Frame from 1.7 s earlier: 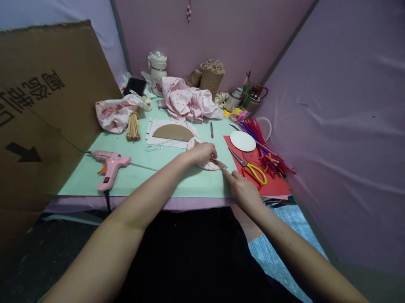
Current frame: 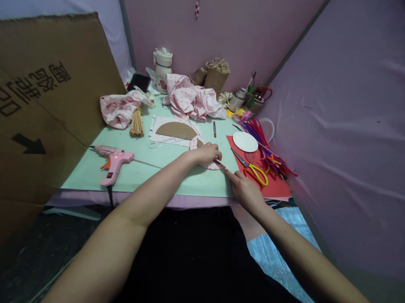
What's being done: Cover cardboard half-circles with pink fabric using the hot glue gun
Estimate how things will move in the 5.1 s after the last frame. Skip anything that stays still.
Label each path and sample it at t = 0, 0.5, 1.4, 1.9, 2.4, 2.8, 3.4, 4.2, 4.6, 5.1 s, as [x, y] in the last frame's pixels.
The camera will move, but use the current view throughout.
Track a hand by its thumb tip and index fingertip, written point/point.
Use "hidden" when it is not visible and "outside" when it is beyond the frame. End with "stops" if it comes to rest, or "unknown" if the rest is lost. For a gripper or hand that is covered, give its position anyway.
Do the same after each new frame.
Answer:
pink hot glue gun: [117, 159] [117, 159] [117, 159] [117, 159] [117, 159] [117, 159] [124, 152] [256, 184] [242, 189] [235, 180]
cardboard half-circle wrapped in pink fabric: [207, 160] [207, 159] [202, 152] [203, 152] [203, 151] [207, 153] [207, 153] [211, 153] [208, 154] [208, 158]
thin wooden stick: [223, 168] [226, 174] hidden hidden hidden [251, 185] [251, 185] [251, 185] hidden hidden
left hand: [213, 159]/[218, 162] [212, 154]/[221, 150] [212, 174]/[216, 170] [212, 174]/[216, 169] [213, 175]/[217, 174] [140, 168]/[128, 161] [127, 171]/[121, 182] [216, 166]/[221, 162] [218, 162]/[218, 165] [220, 158]/[223, 162]
right hand: [233, 181]/[225, 170] [230, 174]/[230, 166] [223, 163]/[217, 160] [219, 164]/[214, 165] [220, 170]/[213, 165] [239, 170]/[236, 157] [206, 214]/[196, 207] [255, 186]/[243, 185] [238, 191]/[227, 193] [228, 177]/[220, 186]

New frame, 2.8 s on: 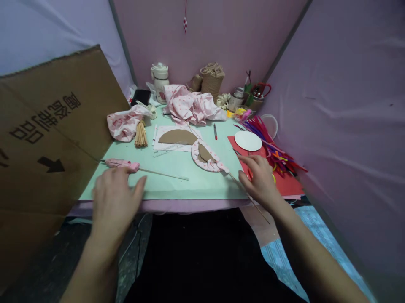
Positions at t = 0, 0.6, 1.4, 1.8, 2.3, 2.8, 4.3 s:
pink hot glue gun: [123, 166] [129, 163] [261, 185] [246, 190] [236, 181] [232, 177] [237, 182]
left hand: [145, 177]/[134, 171] [133, 181]/[129, 192] [219, 169]/[223, 165] [221, 165]/[221, 167] [223, 161]/[226, 164] [221, 161]/[226, 164] [219, 162]/[222, 164]
right hand: [241, 171]/[237, 158] [209, 218]/[199, 211] [257, 187]/[246, 187] [240, 193]/[231, 196] [229, 179]/[223, 189] [226, 177]/[224, 191] [230, 184]/[227, 194]

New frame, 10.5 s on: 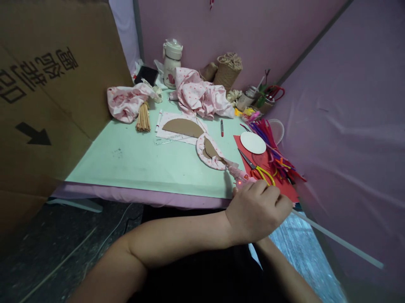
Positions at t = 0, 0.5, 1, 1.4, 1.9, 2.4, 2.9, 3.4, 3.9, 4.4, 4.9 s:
pink hot glue gun: [242, 180] [239, 180] [227, 160] [169, 157] [126, 148] stops
left hand: [282, 201]/[274, 204] [284, 202]/[277, 204] [222, 182]/[221, 166] [167, 175]/[160, 165] [126, 158]/[116, 153] [220, 175]/[220, 166] [219, 175]/[219, 165] [217, 173]/[221, 165] [217, 174]/[222, 165] [217, 174]/[222, 166] [218, 168]/[221, 162]

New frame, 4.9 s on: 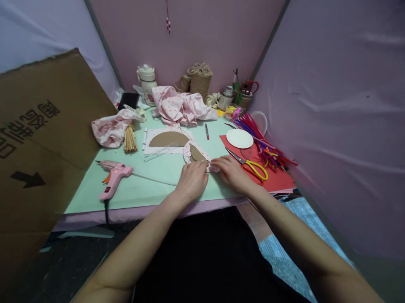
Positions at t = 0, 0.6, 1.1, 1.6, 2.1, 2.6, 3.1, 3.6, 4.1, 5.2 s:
cardboard half-circle wrapped in pink fabric: [197, 155] [197, 156] [199, 157] [198, 156] [199, 156] [199, 156] [200, 155] [200, 156] [204, 161] [203, 162]
left hand: [205, 172]/[208, 165] [205, 165]/[209, 161] [203, 166]/[211, 160] [204, 167]/[210, 160] [212, 173]/[216, 168] [211, 172]/[215, 169] [212, 174]/[215, 170] [209, 174]/[216, 165] [201, 151]/[206, 150] [195, 144]/[197, 146]
right hand: [221, 169]/[209, 164] [214, 169]/[208, 165] [222, 172]/[214, 162] [215, 179]/[211, 164] [227, 178]/[222, 168] [225, 175]/[220, 174] [224, 175]/[220, 173] [222, 165]/[218, 163] [216, 163]/[215, 165] [224, 166]/[223, 170]

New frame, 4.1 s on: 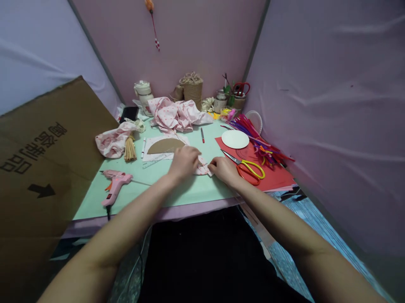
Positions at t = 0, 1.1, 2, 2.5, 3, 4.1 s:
left hand: [195, 156]/[200, 154] [190, 149]/[194, 151] [208, 179]/[211, 174] [210, 177]/[213, 169] stops
right hand: [211, 165]/[211, 168] [219, 168]/[219, 172] [221, 181]/[214, 174] [223, 181]/[214, 171] [220, 175]/[221, 177] [216, 182]/[214, 173]

